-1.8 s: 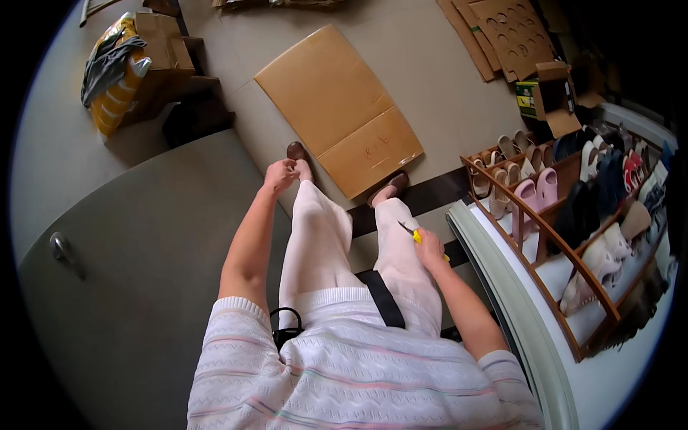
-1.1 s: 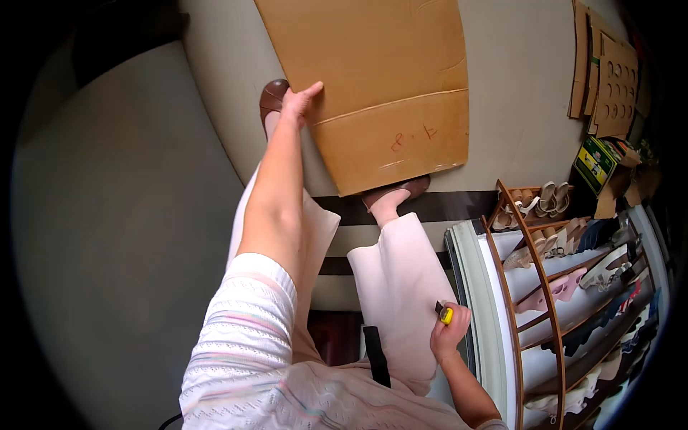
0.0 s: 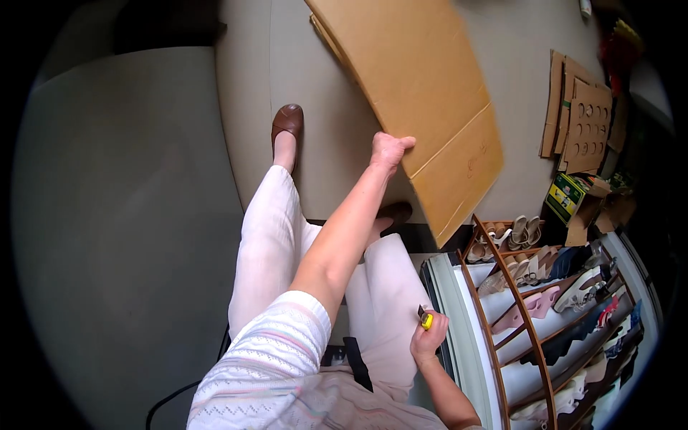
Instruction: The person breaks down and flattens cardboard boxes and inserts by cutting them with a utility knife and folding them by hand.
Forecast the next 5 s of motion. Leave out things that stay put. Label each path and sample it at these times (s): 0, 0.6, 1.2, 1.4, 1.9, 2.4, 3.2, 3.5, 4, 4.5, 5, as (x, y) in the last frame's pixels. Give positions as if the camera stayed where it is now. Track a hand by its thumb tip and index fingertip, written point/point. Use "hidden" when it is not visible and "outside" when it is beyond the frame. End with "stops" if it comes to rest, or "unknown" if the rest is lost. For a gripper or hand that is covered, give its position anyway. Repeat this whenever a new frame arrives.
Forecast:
yellow utility knife: (426, 319) (422, 323) (516, 344) (616, 317) hidden hidden outside outside hidden outside hidden
large flattened box with red writing: (419, 97) (394, 124) (369, 40) outside hidden hidden outside outside outside outside outside
left hand: (413, 141)/(406, 142) (341, 192)/(340, 158) (71, 347)/(85, 198) unknown
right hand: (425, 320)/(426, 313) (417, 323)/(424, 318) (536, 315)/(538, 300) (610, 307)/(605, 298) unknown

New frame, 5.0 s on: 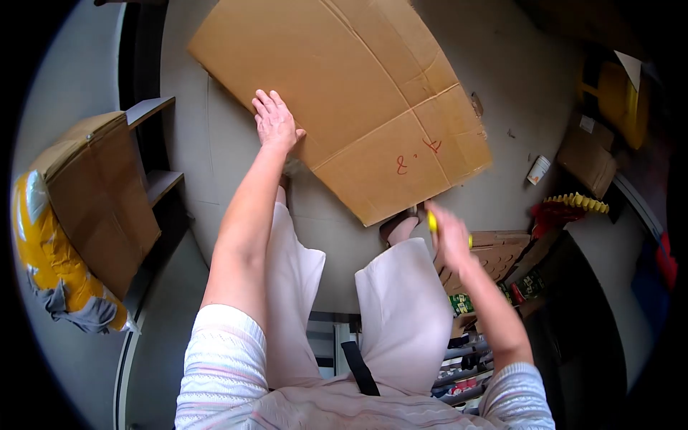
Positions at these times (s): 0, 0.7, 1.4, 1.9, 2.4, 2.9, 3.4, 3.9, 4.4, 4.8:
yellow utility knife: (433, 224) (424, 316) (414, 376) (398, 387) (397, 377) (431, 325) (434, 316) stops
large flattened box with red writing: (342, 99) (363, 92) stops
cardboard insert with round holes: (495, 258) (495, 258) (495, 258) (495, 258) (495, 258) (495, 258) (495, 258) (465, 261) (460, 257) (462, 267)
left hand: (299, 131)/(271, 92) (316, 213)/(309, 185) (371, 362)/(378, 347) (366, 375)/(371, 354) (378, 365)/(387, 342) (386, 346)/(394, 328) (441, 285)/(444, 279) (450, 265)/(452, 262) (441, 257)/(448, 250) (458, 265)/(454, 254)
right hand: (436, 228)/(430, 205) (416, 319)/(419, 309) (410, 379)/(414, 372) (395, 390)/(400, 384) (397, 378)/(400, 375) (437, 322)/(435, 316) (441, 313)/(437, 308) stops

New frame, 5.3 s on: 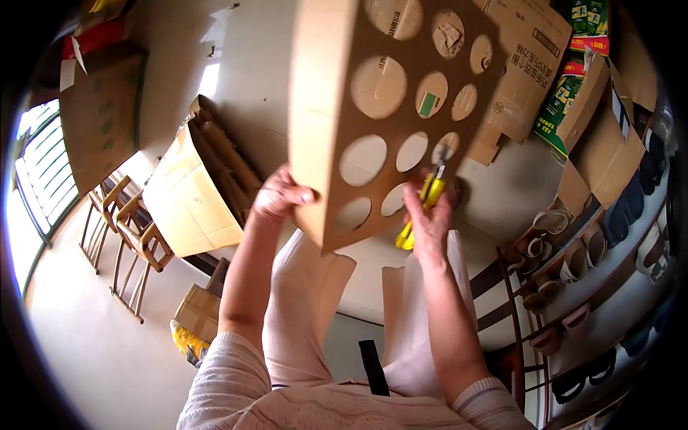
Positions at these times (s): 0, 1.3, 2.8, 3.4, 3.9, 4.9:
yellow utility knife: (426, 200) (326, 198) (250, 154) (239, 226) (160, 269) (192, 261)
large flattened box with red writing: (188, 193) (188, 193) (188, 193) (191, 198) (165, 220) (173, 221)
cardboard insert with round holes: (392, 107) (251, 163) (179, 337) (223, 341) (219, 325) (198, 233)
left hand: (310, 198)/(322, 169) (283, 227)/(284, 218) (205, 325)/(204, 322) (247, 323)/(249, 322) (241, 311)/(241, 310) (204, 222)/(205, 221)
right hand: (407, 189)/(421, 174) (317, 209)/(319, 191) (249, 169)/(244, 155) (237, 227)/(229, 232) (170, 268)/(164, 268) (198, 256)/(186, 267)

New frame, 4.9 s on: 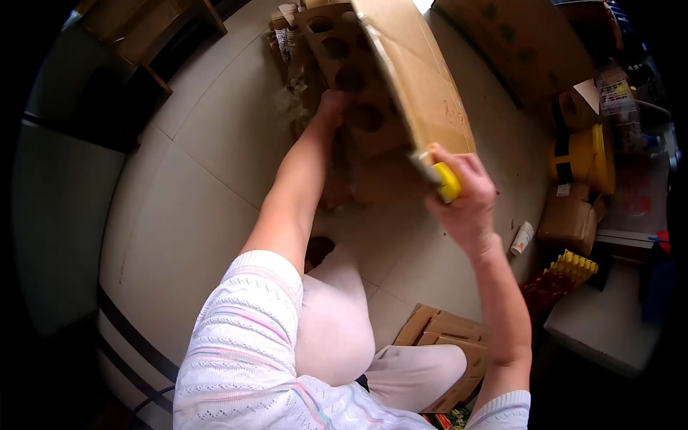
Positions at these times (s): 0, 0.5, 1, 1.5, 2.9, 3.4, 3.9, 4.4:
yellow utility knife: (441, 177) (355, 202) (378, 206) (496, 185) (364, 206) (432, 286) (403, 303) (448, 333)
large flattened box with red writing: (419, 75) (381, 87) (384, 81) (421, 74) (382, 96) (407, 108) stops
left hand: (357, 94)/(355, 93) (334, 79)/(342, 84) (320, 48)/(323, 53) (319, 34)/(328, 38) (329, 83)/(320, 82) (346, 109)/(338, 85) (340, 106)/(350, 101) (387, 109)/(387, 89)
right hand: (434, 190)/(438, 152) (366, 200)/(370, 172) (383, 197)/(383, 172) (459, 183)/(467, 154) (362, 206)/(356, 181) (428, 279)/(431, 278) (401, 301)/(406, 299) (441, 336)/(450, 327)

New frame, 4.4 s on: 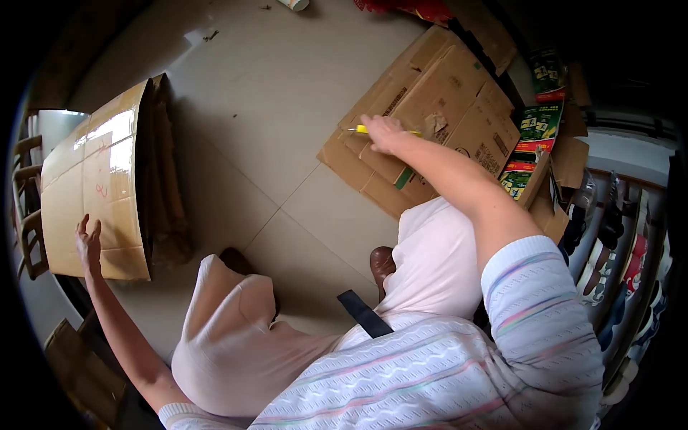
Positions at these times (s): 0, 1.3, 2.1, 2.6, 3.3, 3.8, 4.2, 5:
yellow utility knife: (376, 130) hidden (420, 102) (410, 116) (398, 105) (343, 110) (271, 106) (280, 121)
small flattened carton with black print: (457, 118) (503, 33) (272, 137) (278, 128) (279, 128) (255, 116) (251, 116) (260, 116)
left hand: (95, 219)/(86, 214) (225, 108)/(228, 85) (194, 185)/(189, 170) (201, 132)/(194, 123) (202, 108)/(200, 103) (198, 69)/(213, 49) (209, 59)/(228, 28) (225, 45)/(232, 31)

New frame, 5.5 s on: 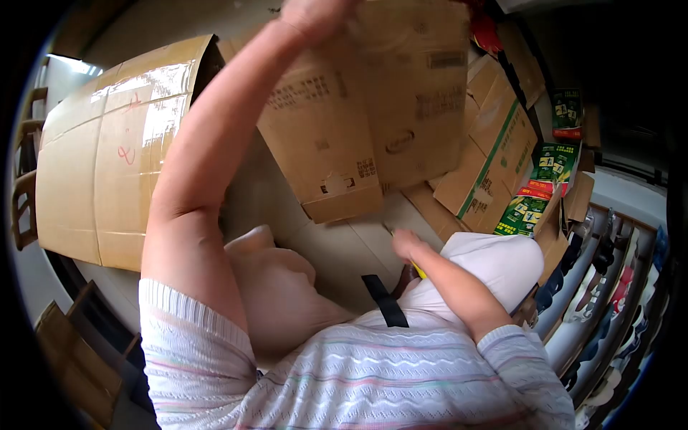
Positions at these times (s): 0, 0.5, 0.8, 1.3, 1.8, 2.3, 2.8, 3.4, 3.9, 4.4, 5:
yellow utility knife: (409, 256) (466, 158) (367, 105) (461, 53) (552, 141) (549, 163) (488, 119) (471, 110) (464, 109) (457, 110) (415, 136)
small flattened carton with black print: (360, 107) (334, 105) (333, 96) (348, 91) (423, 101) (429, 109) outside (39, 220) (98, 169) (108, 167) (105, 147)
left hand: outside outside outside outside (303, 74)/(283, 54) (346, 69)/(344, 66) unknown
right hand: (393, 227)/(394, 223) (452, 150)/(460, 138) (358, 109)/(359, 81) (457, 63)/(463, 57) (540, 131)/(541, 125) (535, 157)/(534, 152) (482, 95)/(481, 101) (461, 93)/(462, 98) (455, 95)/(457, 98) (446, 96)/(449, 100) (414, 142)/(418, 122)

